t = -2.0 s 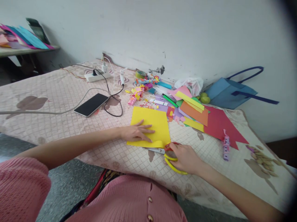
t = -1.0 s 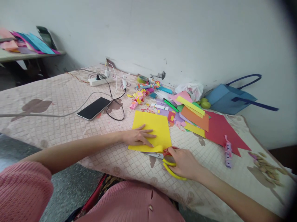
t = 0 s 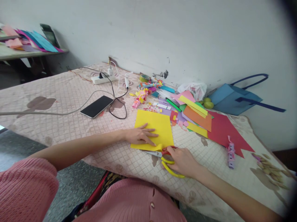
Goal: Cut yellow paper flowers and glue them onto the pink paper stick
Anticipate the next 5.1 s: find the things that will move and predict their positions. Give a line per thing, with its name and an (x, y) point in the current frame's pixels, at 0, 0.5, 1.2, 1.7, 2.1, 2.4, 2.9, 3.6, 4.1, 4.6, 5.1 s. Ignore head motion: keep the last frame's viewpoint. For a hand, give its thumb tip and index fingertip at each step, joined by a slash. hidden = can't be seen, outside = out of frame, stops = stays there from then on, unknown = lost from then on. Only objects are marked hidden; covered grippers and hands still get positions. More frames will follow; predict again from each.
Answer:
red and yellow scissors: (164, 156) (161, 155) (159, 155) (155, 155) (154, 154) (154, 157) (204, 142) (211, 141) (238, 147) stops
large yellow paper sheet: (153, 129) (153, 129) (153, 128) (153, 128) (153, 128) (153, 129) (157, 130) (157, 130) (157, 130) (156, 132) (182, 106)
yellow paper strip: hidden hidden hidden hidden hidden hidden (161, 149) (166, 139) (160, 134) (159, 133) (171, 130)
left hand: (147, 144)/(156, 148) (147, 144)/(155, 148) (146, 144)/(155, 148) (146, 143)/(155, 148) (146, 143)/(155, 148) (147, 143)/(155, 147) (158, 144)/(157, 138) (162, 142)/(158, 140) (162, 135)/(155, 133) (162, 134)/(154, 133) (173, 132)/(165, 132)
right hand: (164, 163)/(167, 154) (162, 162)/(164, 152) (158, 163)/(161, 152) (155, 161)/(160, 151) (152, 163)/(157, 150) (152, 164)/(156, 153) (192, 143)/(196, 140) (199, 140)/(202, 140) (187, 133)/(184, 133) (168, 126)/(170, 129) (196, 108)/(195, 108)

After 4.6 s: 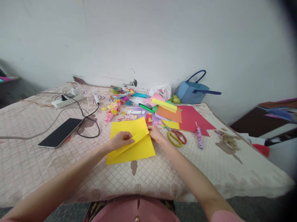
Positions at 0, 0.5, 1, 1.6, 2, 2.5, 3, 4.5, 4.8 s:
large yellow paper sheet: (131, 140) (151, 109) (155, 111) stops
yellow paper strip: (133, 141) (141, 135) (139, 134) (135, 116) (138, 127) (140, 132) (143, 138) (135, 126) (135, 122)
left hand: (135, 141)/(129, 142) (143, 136)/(138, 138) (142, 134)/(137, 135) (127, 118)/(125, 119) (137, 127)/(135, 129) (138, 129)/(135, 131) (142, 136)/(138, 138) (135, 127)/(133, 122) (138, 131)/(135, 125)
right hand: (142, 131)/(146, 133) (163, 108)/(163, 108) (150, 119)/(150, 124) (151, 122)/(151, 124) (140, 128)/(140, 130) (144, 126)/(150, 131) (142, 129)/(142, 129) (138, 132)/(139, 133) (139, 131)/(140, 133)

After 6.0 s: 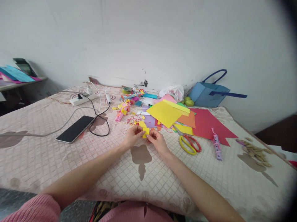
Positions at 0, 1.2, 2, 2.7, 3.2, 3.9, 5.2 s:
yellow paper strip: (144, 129) (146, 133) (149, 131) (149, 134) (149, 131) (150, 132) (146, 128)
left hand: (146, 132)/(143, 132) (146, 133)/(144, 126) (151, 140)/(147, 133) (152, 140)/(147, 137) (153, 141)/(149, 138) (150, 138)/(147, 137) (147, 129)/(144, 129)
right hand: (147, 135)/(150, 137) (147, 134)/(149, 137) (152, 131)/(153, 134) (150, 132)/(152, 136) (150, 132)/(153, 137) (151, 131)/(154, 136) (192, 143)/(196, 144)

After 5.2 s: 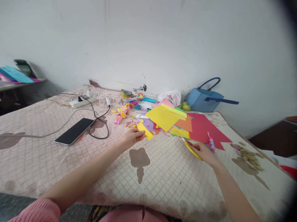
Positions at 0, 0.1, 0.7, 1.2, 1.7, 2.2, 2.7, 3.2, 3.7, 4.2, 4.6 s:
red and yellow scissors: (190, 147) (197, 144) (159, 153) (155, 153) (155, 152) (153, 150) (152, 152) (151, 154) (152, 155) (158, 131) (170, 121)
yellow paper strip: (145, 131) (145, 127) (143, 119) (144, 119) (144, 121) (140, 124) (140, 125) (140, 124) (137, 126) (147, 128) (164, 126)
left hand: (146, 133)/(143, 133) (147, 129)/(145, 129) (145, 120)/(146, 120) (146, 120)/(147, 120) (146, 123)/(147, 123) (145, 125)/(147, 127) (144, 127)/(145, 128) (144, 126)/(145, 127) (143, 128)/(144, 130) (151, 143)/(149, 140) (150, 140)/(147, 138)
right hand: (189, 146)/(193, 148) (195, 145)/(193, 144) (165, 156)/(152, 158) (161, 152)/(149, 158) (162, 151)/(149, 156) (161, 148)/(147, 155) (161, 151)/(145, 157) (159, 155)/(144, 160) (159, 155)/(144, 161) (151, 136)/(157, 132) (164, 121)/(168, 120)

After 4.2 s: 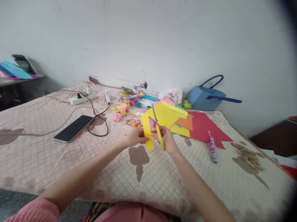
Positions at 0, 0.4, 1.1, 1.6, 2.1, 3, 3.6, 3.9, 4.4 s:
red and yellow scissors: (158, 129) (171, 119) (156, 134) (160, 130) (158, 132) stops
yellow paper strip: (147, 126) (165, 124) hidden hidden hidden hidden hidden hidden hidden
small yellow paper piece: (150, 145) (148, 142) (148, 139) (147, 130) (150, 136) (148, 137) stops
left hand: (151, 141)/(149, 138) (150, 139)/(147, 136) (147, 135)/(145, 133) (147, 131)/(145, 131) (150, 136)/(147, 135) stops
right hand: (151, 134)/(157, 130) (164, 119)/(169, 119) (149, 135)/(154, 133) (153, 130)/(155, 132) (150, 137)/(154, 133) (152, 133)/(155, 134) (149, 137)/(155, 134) stops

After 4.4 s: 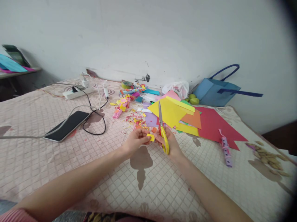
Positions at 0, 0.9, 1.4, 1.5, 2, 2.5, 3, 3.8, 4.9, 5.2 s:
red and yellow scissors: (163, 132) (163, 133) (164, 132) (164, 132) (164, 132) (163, 131) (162, 135) (152, 147) stops
small yellow paper piece: (151, 138) (151, 137) (152, 137) (152, 137) (153, 137) (151, 137) (143, 125) (135, 117) (136, 117) (139, 120)
left hand: (153, 138)/(149, 135) (157, 142)/(153, 144) (156, 138)/(153, 143) (155, 138)/(153, 143) (153, 139)/(154, 132) (153, 138)/(149, 136) (143, 127)/(144, 128) (135, 119)/(137, 119) (137, 119)/(137, 120) (140, 124)/(138, 126)
right hand: (154, 135)/(159, 133) (153, 137)/(160, 133) (154, 136)/(161, 133) (155, 136)/(161, 133) (155, 136)/(158, 135) (154, 135)/(159, 133) (162, 130)/(155, 137) (156, 138)/(145, 151) stops

